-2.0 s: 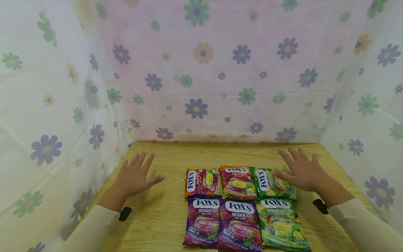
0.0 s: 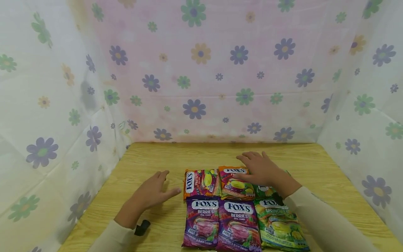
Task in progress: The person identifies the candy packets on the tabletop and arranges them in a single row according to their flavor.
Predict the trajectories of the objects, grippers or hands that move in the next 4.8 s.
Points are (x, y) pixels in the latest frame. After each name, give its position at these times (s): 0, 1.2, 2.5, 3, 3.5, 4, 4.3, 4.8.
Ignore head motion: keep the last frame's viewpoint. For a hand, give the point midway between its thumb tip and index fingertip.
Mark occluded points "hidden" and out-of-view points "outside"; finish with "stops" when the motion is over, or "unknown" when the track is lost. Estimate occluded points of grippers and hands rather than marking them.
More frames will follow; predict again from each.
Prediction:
orange Fox's Fruits candy packet: (201, 183) (201, 183) (201, 183) (203, 183) (202, 182) (201, 181) (199, 180) (197, 176)
left hand: (170, 179) (179, 191) (182, 201) (181, 201) (181, 196) (180, 192) (180, 189) (176, 182)
right hand: (231, 166) (212, 170) (205, 174) (205, 176) (204, 175) (204, 173) (203, 172) (202, 169)

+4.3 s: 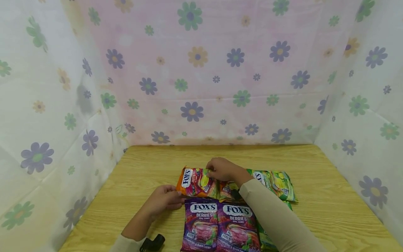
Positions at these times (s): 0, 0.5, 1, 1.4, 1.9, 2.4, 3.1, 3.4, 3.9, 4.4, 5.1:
orange Fox's Fruits candy packet: (198, 183) (195, 179) (193, 175) (190, 170) (186, 167) (176, 163) (163, 164) (160, 167) (156, 168) (152, 170) (149, 172)
left hand: (178, 192) (174, 185) (171, 178) (168, 173) (162, 163) (153, 156) (143, 158) (141, 160) (137, 159) (129, 160) (121, 164)
right hand: (201, 174) (200, 171) (199, 166) (199, 164) (195, 163) (186, 163) (172, 168) (169, 171) (163, 173) (159, 178) (153, 180)

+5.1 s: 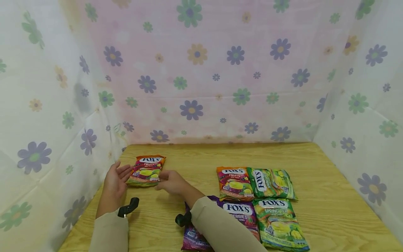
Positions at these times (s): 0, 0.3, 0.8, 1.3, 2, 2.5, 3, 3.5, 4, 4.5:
left hand: (120, 163) (120, 163) (119, 163) (122, 157) (129, 151) (134, 148) (144, 147) (156, 147) (158, 147) (162, 150)
right hand: (152, 180) (153, 181) (155, 180) (161, 176) (169, 168) (179, 165) (192, 163) (210, 164) (230, 168) (236, 173)

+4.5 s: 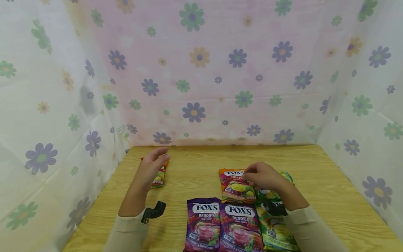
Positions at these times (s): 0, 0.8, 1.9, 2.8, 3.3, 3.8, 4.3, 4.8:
orange Fox's Fruits candy packet: (237, 186) (237, 186) (237, 186) (234, 185) (234, 184) (233, 183) (231, 179) (227, 173)
left hand: (165, 151) (190, 164) (217, 176) (216, 180) (215, 180) (216, 177) (214, 171) (208, 168)

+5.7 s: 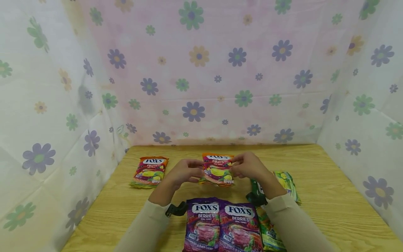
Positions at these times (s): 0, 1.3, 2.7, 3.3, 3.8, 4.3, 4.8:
orange Fox's Fruits candy packet: (218, 169) (201, 162) (184, 163) (181, 166) (180, 169) (178, 171) (175, 172)
left hand: (200, 167) (184, 160) (168, 162) (164, 166) (163, 168) (162, 170) (160, 170)
right hand: (226, 166) (210, 159) (192, 161) (189, 166) (188, 169) (187, 170) (181, 172)

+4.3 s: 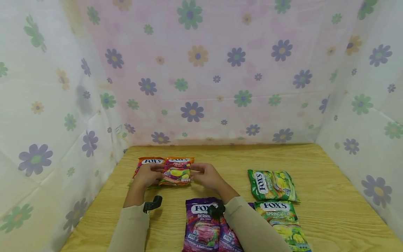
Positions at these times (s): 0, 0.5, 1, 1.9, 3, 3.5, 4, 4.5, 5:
left hand: (161, 170) (159, 171) (155, 172) (153, 175) (153, 176) (158, 172) (170, 174) (181, 183) (188, 194)
right hand: (186, 171) (180, 172) (179, 172) (176, 178) (176, 180) (181, 182) (193, 184) (204, 187) (211, 193)

